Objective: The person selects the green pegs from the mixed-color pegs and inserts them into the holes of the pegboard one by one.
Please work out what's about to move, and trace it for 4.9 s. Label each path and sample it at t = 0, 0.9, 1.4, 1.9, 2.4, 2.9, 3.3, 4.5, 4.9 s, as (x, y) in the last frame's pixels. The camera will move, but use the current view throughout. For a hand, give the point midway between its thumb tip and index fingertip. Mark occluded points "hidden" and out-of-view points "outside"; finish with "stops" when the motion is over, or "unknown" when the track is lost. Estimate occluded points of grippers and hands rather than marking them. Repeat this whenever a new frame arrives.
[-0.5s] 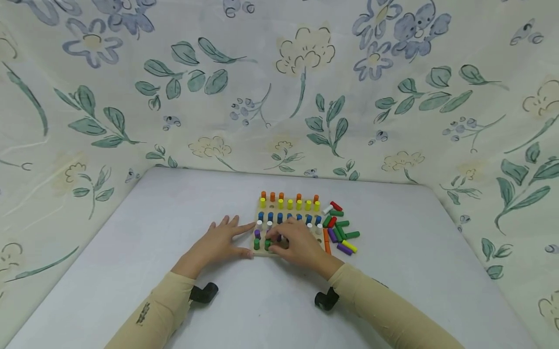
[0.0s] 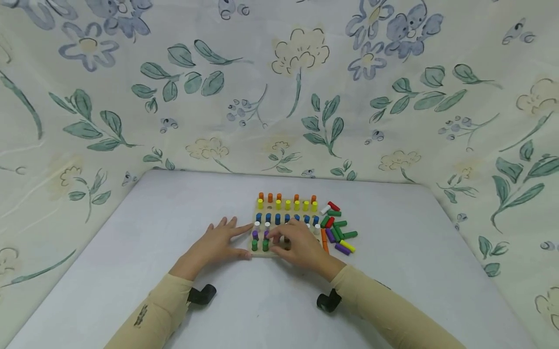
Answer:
right hand: (256, 242) (263, 243) (269, 242) (273, 241) (277, 241) (282, 242) (290, 240) (309, 239) (314, 238)

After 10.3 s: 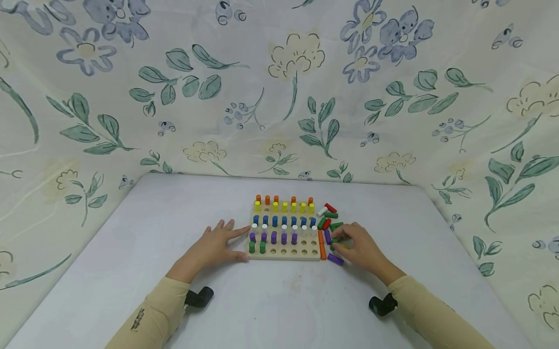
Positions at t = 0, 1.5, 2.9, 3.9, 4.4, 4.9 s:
green peg: (335, 244) (329, 247) (315, 248) (304, 247) (298, 248) (291, 249)
right hand: (317, 240) (311, 241) (300, 240) (288, 242) (281, 243) (275, 244)

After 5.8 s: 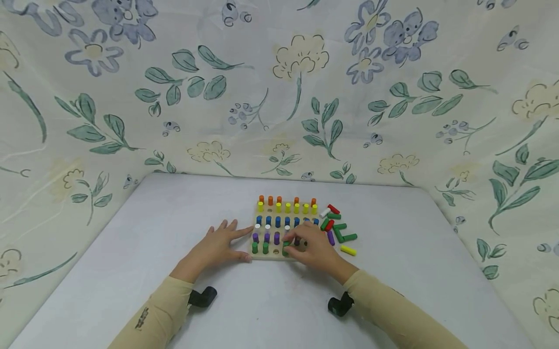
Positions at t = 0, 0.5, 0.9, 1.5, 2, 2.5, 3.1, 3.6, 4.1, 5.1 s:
right hand: (270, 244) (265, 244) (262, 243) (261, 244) (261, 245) (262, 246) (267, 244) (270, 244) (276, 245) (285, 244)

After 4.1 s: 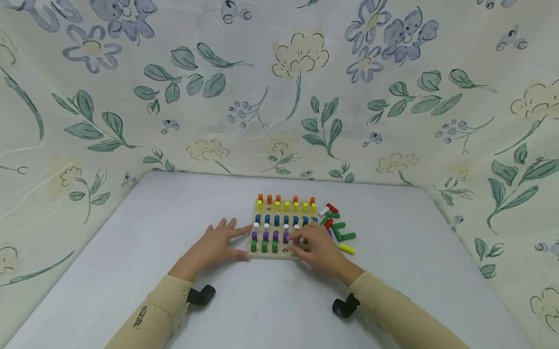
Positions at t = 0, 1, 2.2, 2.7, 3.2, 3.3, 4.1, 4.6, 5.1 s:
right hand: (275, 243) (284, 242) (298, 241) (305, 240) (311, 239) (312, 240) (318, 237) (320, 235) (321, 232)

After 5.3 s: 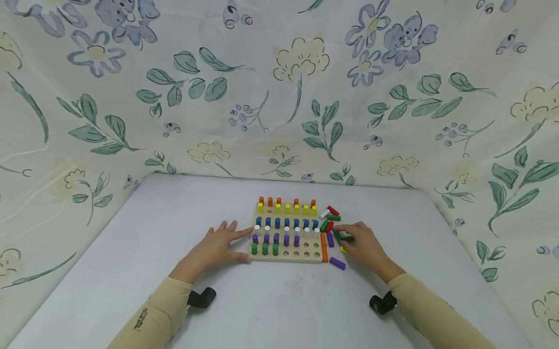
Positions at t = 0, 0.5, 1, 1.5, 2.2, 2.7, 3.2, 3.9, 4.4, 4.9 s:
green peg: (336, 236) (336, 237) (336, 238) (338, 244) (336, 243) (337, 242) (337, 243) (337, 244) (336, 246) (330, 247)

